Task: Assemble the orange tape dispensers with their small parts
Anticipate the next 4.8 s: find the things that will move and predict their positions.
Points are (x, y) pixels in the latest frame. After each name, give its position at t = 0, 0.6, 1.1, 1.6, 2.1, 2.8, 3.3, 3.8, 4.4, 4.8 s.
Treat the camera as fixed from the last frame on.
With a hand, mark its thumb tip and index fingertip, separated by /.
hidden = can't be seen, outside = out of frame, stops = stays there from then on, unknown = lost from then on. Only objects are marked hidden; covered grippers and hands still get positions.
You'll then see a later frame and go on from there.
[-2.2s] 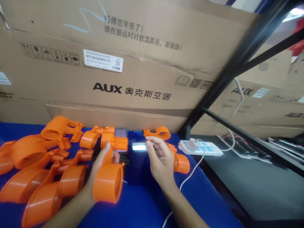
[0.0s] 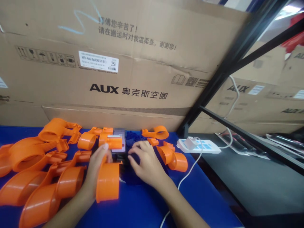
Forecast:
orange tape dispenser body: hidden (112, 171) (121, 179) (118, 176) (115, 176) (114, 176) (114, 175) (114, 175) (113, 174) (116, 182)
silver metal blade: hidden (116, 136) (124, 141) (120, 139) (119, 139) (119, 139) (119, 138) (119, 139) (119, 140) (119, 142)
black roller: hidden hidden (127, 145) (120, 143) (119, 143) (119, 143) (119, 142) (119, 142) (117, 141) (119, 146)
small blue plastic side cover: hidden hidden hidden hidden hidden hidden hidden (140, 144) (132, 143) (130, 144)
right hand: (131, 155)/(129, 154) (135, 148)/(133, 145) (135, 147)/(134, 141) (142, 143)/(138, 136) (138, 147)/(141, 146) (137, 146)/(141, 148) (136, 145)/(139, 140) (136, 142)/(138, 144) (138, 145)/(136, 138) (131, 147)/(127, 142)

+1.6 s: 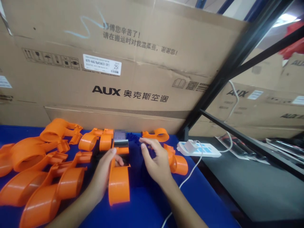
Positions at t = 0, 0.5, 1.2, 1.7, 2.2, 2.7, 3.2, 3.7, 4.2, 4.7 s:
orange tape dispenser body: (119, 177) (116, 178) (115, 177) (114, 177) (114, 177) (114, 176) (117, 184) (118, 184) (121, 188) (121, 186)
silver metal blade: (121, 141) (120, 141) (120, 141) (120, 140) (120, 140) (120, 142) (120, 143) (115, 144) (117, 147) (114, 146)
black roller: (121, 144) (121, 144) (120, 144) (120, 143) (120, 144) (118, 142) (120, 148) (115, 148) (117, 151) (115, 149)
small blue plastic side cover: hidden hidden hidden hidden (140, 146) (133, 145) (131, 146) (135, 148) (131, 149) (124, 147)
left hand: (116, 148)/(120, 162) (115, 147)/(118, 161) (115, 147)/(118, 161) (115, 146)/(118, 160) (115, 146)/(118, 161) (113, 146)/(118, 161) (118, 151)/(122, 162) (116, 150)/(119, 154) (122, 153)/(123, 150) (119, 150)/(119, 146)
right hand: (143, 145)/(139, 138) (138, 149)/(141, 148) (138, 148)/(141, 150) (136, 147)/(140, 142) (137, 144)/(139, 146) (139, 147)/(137, 140) (132, 149)/(129, 143) (137, 149)/(136, 146) (133, 152)/(135, 151) (129, 158)/(125, 149)

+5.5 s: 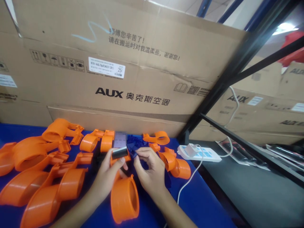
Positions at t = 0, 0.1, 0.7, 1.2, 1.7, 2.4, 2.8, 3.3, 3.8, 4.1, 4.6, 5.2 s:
orange tape dispenser body: (123, 190) (124, 190) (123, 189) (123, 196) (124, 194) (120, 187) (119, 184) (119, 187) (118, 188) (116, 183) (122, 170) (125, 168)
small blue plastic side cover: (133, 153) (131, 154) (128, 156) (130, 159) hidden hidden hidden hidden hidden hidden hidden hidden
left hand: (124, 155)/(124, 153) (125, 156)/(124, 153) (125, 155)/(123, 150) (131, 166)/(121, 144) (129, 161)/(129, 149) (114, 147)/(127, 150) (114, 147)/(126, 153) (116, 148)/(126, 152) (114, 151)/(126, 150) (108, 146)/(127, 147) (111, 148)/(111, 141) (113, 150)/(110, 142)
right hand: (138, 155)/(136, 156) (135, 156)/(135, 159) (132, 160)/(130, 160) (138, 152)/(134, 145) (129, 160)/(129, 149) (143, 147)/(141, 148) (141, 154)/(148, 158) (146, 149)/(149, 155) (131, 160)/(131, 154) (126, 169)/(120, 150) (131, 163)/(127, 148) (131, 162)/(126, 148)

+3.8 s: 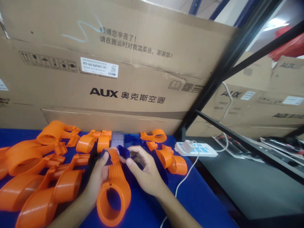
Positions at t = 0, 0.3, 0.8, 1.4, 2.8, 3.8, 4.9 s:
orange tape dispenser body: (114, 187) (113, 182) (118, 169) (121, 167) (118, 151) (131, 165) (131, 147)
blue plastic guard flap: (123, 152) (120, 156) (126, 155) (127, 155) (122, 159) (136, 151) (121, 140)
left hand: (109, 150)/(122, 150) (104, 146)/(123, 146) (107, 148)/(107, 140) (109, 149)/(106, 142) (115, 154)/(106, 145) (111, 153)/(115, 149) (113, 149)/(118, 156)
right hand: (127, 159)/(126, 152) (122, 167)/(116, 150) (127, 161)/(122, 147) (127, 160)/(121, 147) (129, 166)/(122, 152) (135, 150)/(130, 147) (147, 139)/(133, 145)

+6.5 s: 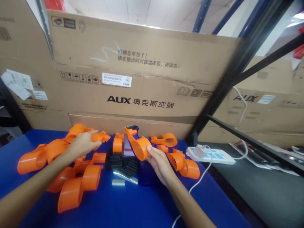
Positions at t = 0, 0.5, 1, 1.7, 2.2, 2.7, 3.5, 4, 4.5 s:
orange tape dispenser body: (138, 145) (109, 144) (99, 141) (103, 145) (101, 146) (102, 146) (104, 144) stops
orange tape dispenser body: (99, 137) (90, 134) (79, 129) (93, 130) (93, 131) (104, 138) (133, 167) (105, 171) (123, 166)
right hand: (148, 145)/(140, 146) (123, 138)/(118, 145) (101, 133)/(104, 140) (106, 139)/(106, 139) (105, 144)/(105, 141) (126, 125)/(125, 125) (137, 141)/(134, 142) (134, 156)/(131, 155) (138, 178)/(141, 179)

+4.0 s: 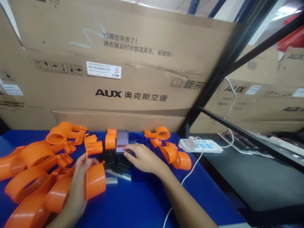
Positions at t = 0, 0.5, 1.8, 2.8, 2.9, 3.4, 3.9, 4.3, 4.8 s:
orange tape dispenser body: (95, 172) (112, 165) (113, 173) (115, 173) (115, 173) (117, 173) stops
silver metal blade: hidden (126, 178) (139, 145) (135, 141) (135, 140) (135, 140) (131, 138) stops
left hand: (93, 158)/(92, 156) (111, 146)/(113, 152) (115, 150)/(117, 160) (116, 152)/(120, 160) (116, 151)/(119, 160) (116, 151)/(120, 160) (115, 149)/(117, 159) (116, 150)/(117, 158) (116, 150)/(116, 144)
right hand: (126, 153)/(123, 152) (131, 174)/(134, 175) (144, 139)/(144, 137) (141, 141)/(142, 138) (141, 141)/(142, 138) (141, 141)/(141, 138) (138, 143)/(138, 137) (141, 142)/(137, 139) (142, 142)/(137, 139)

